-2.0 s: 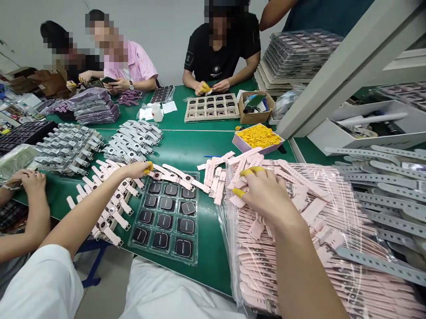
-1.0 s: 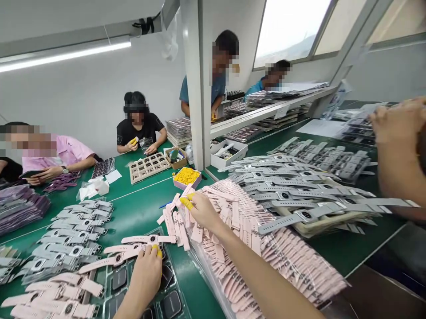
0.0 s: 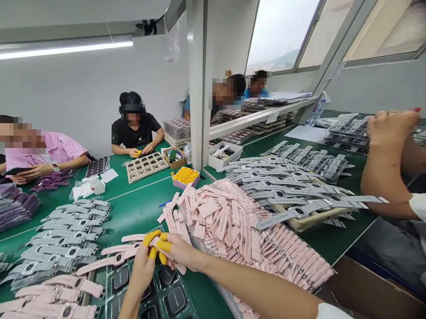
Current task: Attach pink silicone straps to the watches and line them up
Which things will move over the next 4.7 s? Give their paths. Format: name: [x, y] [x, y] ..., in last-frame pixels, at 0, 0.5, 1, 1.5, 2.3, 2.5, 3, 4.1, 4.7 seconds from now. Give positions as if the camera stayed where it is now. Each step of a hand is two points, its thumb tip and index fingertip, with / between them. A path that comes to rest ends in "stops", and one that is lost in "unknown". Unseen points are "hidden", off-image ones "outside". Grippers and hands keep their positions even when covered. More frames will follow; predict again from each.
square smartwatch: [152, 243] [153, 241] [154, 243] [156, 243] [157, 246] [151, 245] [118, 243] [155, 244] [159, 246]
pink perforated silicone strap: [174, 259] [175, 259] [176, 260] [177, 260] [178, 260] [176, 255] [142, 254] [170, 268] [168, 269]
left hand: [155, 246]/[159, 235] [154, 248]/[160, 234] [155, 249]/[162, 234] [159, 248]/[165, 234] [159, 250]/[166, 240] [158, 246]/[157, 237] [128, 234]/[124, 237] [159, 247]/[164, 233] [161, 253]/[167, 235]
right hand: [153, 242]/[157, 248] [154, 243]/[161, 246] [155, 243]/[162, 249] [159, 241]/[166, 247] [157, 242]/[166, 250] [157, 238]/[162, 248] [162, 248]/[168, 251] stops

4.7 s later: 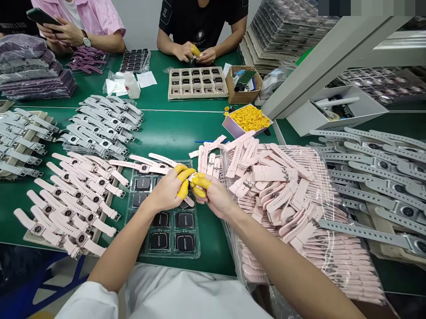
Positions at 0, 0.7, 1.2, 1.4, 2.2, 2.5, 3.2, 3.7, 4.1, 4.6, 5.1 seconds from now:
square smartwatch: [188, 178] [179, 170] [180, 187] [182, 183] [179, 180] stops
square smartwatch: [166, 182] [166, 182] [166, 182] [164, 181] [158, 181] [178, 162] [187, 177] [189, 177] [192, 181] [187, 175] [170, 162]
pink perforated silicone strap: [187, 198] [164, 168] [163, 183] [165, 179] [161, 171] hidden hidden hidden hidden hidden hidden
pink silicone strap with buckle: [197, 182] [194, 176] [193, 190] [195, 187] [200, 188] stops
pink perforated silicone strap: hidden hidden hidden hidden [233, 159] [207, 177] [203, 204] [201, 199] [206, 204] [212, 195] [186, 184]
left hand: [186, 184]/[198, 172] [174, 179]/[184, 164] [165, 178]/[170, 182] [167, 175]/[170, 175] [154, 181]/[157, 181] [185, 163]/[180, 157] [186, 176]/[198, 167] [186, 180]/[201, 168] [193, 183]/[203, 174] [197, 178]/[195, 170] [175, 159]/[171, 155]
right hand: [190, 179]/[196, 185] [191, 182]/[197, 186] [204, 189]/[201, 190] [205, 188]/[203, 187] [239, 153]/[230, 152] [227, 152]/[218, 161] [191, 179]/[191, 183] [194, 179]/[194, 184] [196, 179]/[202, 188] [198, 172]/[197, 181] [194, 176]/[201, 179]

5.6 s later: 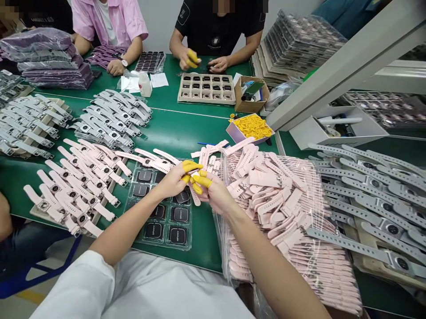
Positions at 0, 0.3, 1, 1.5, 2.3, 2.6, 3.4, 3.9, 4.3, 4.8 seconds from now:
square smartwatch: [191, 173] [191, 170] [192, 173] [195, 177] [165, 171] [163, 178] [162, 175] [162, 175] [162, 175] hidden
square smartwatch: [144, 176] [144, 176] [144, 176] [144, 176] [144, 176] hidden hidden [141, 174] [132, 161] [185, 165]
pink perforated silicone strap: [194, 194] [191, 191] [189, 194] [192, 196] [149, 164] [149, 171] [144, 165] [144, 165] [144, 165] hidden
pink silicone strap with buckle: [201, 178] [199, 176] [200, 178] [202, 181] [180, 179] [177, 184] [178, 182] [178, 182] [178, 182] hidden
pink perforated silicone strap: hidden hidden hidden hidden hidden hidden hidden hidden [228, 163] [215, 177]
left hand: [187, 176]/[205, 168] [186, 173]/[203, 165] [188, 177]/[205, 168] [194, 178]/[202, 173] [149, 169]/[154, 169] [150, 171]/[153, 172] [141, 177]/[142, 174] [136, 174]/[137, 174] [139, 165]/[139, 157] [194, 167]/[188, 162]
right hand: [192, 177]/[195, 181] [192, 174]/[195, 179] [195, 175]/[201, 181] [197, 177]/[202, 181] [186, 183]/[186, 187] [179, 186]/[184, 183] [240, 171]/[226, 164] [236, 167]/[233, 170] [226, 146]/[226, 150] [211, 144]/[203, 160]

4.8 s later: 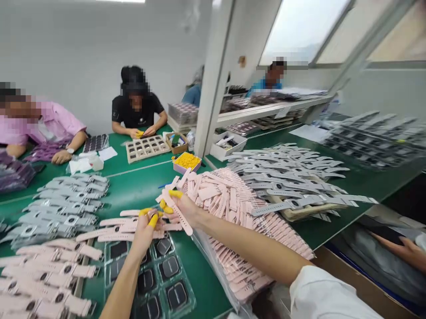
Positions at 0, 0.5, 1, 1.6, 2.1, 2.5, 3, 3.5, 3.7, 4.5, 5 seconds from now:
square smartwatch: [152, 215] [155, 217] [155, 217] [151, 217] [150, 214] [157, 217] [159, 218] [160, 218] [159, 220] [121, 250] [121, 250]
pink perforated silicone strap: [178, 214] [172, 231] [175, 232] [176, 228] [165, 236] [168, 240] [169, 239] [163, 243] [158, 248] [102, 252] [100, 253]
pink silicone strap with buckle: hidden hidden hidden hidden [164, 215] [165, 219] [166, 220] [167, 223] [165, 225] [140, 247] [139, 248]
left hand: [160, 213]/[156, 211] [157, 224]/[164, 210] [157, 222]/[163, 208] [158, 218]/[156, 212] [152, 215]/[153, 208] [158, 224]/[165, 210] [160, 223]/[166, 210] [158, 226]/[166, 210] [157, 224]/[167, 210] [98, 251]/[105, 249] [126, 257]/[134, 255]
right hand: [164, 190]/[164, 204] [155, 222]/[161, 225] [160, 216]/[166, 220] [158, 211]/[161, 221] [158, 216]/[164, 220] [159, 220]/[165, 223] [160, 220]/[167, 222] [160, 219]/[165, 222] [160, 218]/[166, 223] [145, 247]/[150, 253] [161, 206]/[160, 204]

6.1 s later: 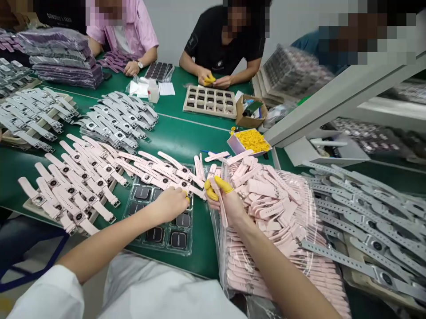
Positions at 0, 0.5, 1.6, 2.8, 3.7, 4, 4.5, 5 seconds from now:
square smartwatch: [185, 198] [193, 176] [194, 184] [193, 177] [200, 185] [196, 180] [176, 195] [182, 200]
pink perforated silicone strap: [220, 204] [209, 191] [209, 204] [196, 199] [196, 202] [190, 204] [162, 186] [165, 190]
pink silicone strap with buckle: hidden hidden hidden [204, 186] [207, 188] [205, 186] [189, 201] [197, 209]
left hand: [180, 205]/[180, 209] [198, 177]/[200, 171] [195, 187]/[202, 186] [195, 178]/[201, 172] [197, 189]/[206, 184] [193, 187]/[205, 172] [162, 183]/[165, 185] [160, 197]/[160, 195]
right hand: [212, 175]/[210, 188] [204, 184]/[200, 190] [200, 185]/[200, 193] [200, 181]/[199, 188] [199, 186]/[203, 193] [200, 182]/[199, 188] [198, 205]/[197, 206] [211, 189]/[214, 188]

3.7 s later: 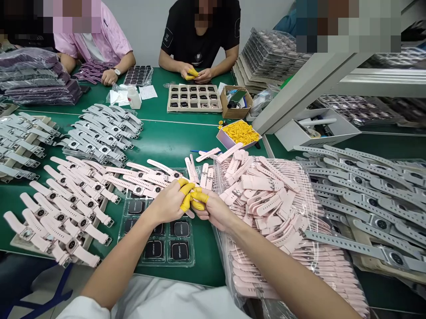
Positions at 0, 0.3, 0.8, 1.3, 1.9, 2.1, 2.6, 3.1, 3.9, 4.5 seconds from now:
square smartwatch: [191, 191] [186, 187] [170, 204] [176, 208] stops
square smartwatch: hidden hidden [155, 209] [154, 209] [152, 209] [152, 210] [178, 182] [177, 185] [174, 185] [164, 172]
pink perforated silicone strap: [189, 211] [182, 214] [154, 197] [157, 201] [157, 201] [157, 201] hidden hidden hidden hidden
pink silicone strap with buckle: [198, 194] [196, 192] [184, 209] [194, 215] stops
pink perforated silicone strap: hidden hidden hidden hidden hidden [196, 165] [190, 197] [190, 199] [193, 199] [179, 197]
left hand: [189, 196]/[197, 188] [184, 194]/[194, 177] [153, 194]/[158, 196] [153, 210]/[153, 207] [157, 212]/[152, 213] [153, 209]/[151, 212] [178, 185]/[185, 174] [175, 187]/[188, 178] [182, 186]/[184, 177] [168, 173]/[168, 167]
right hand: [189, 194]/[196, 199] [190, 190]/[191, 195] [194, 211]/[193, 212] [204, 193]/[207, 191] [197, 174]/[198, 171] [206, 166]/[207, 165] [181, 187]/[183, 191] [180, 188]/[183, 194] [183, 182]/[185, 189] [182, 186]/[187, 191]

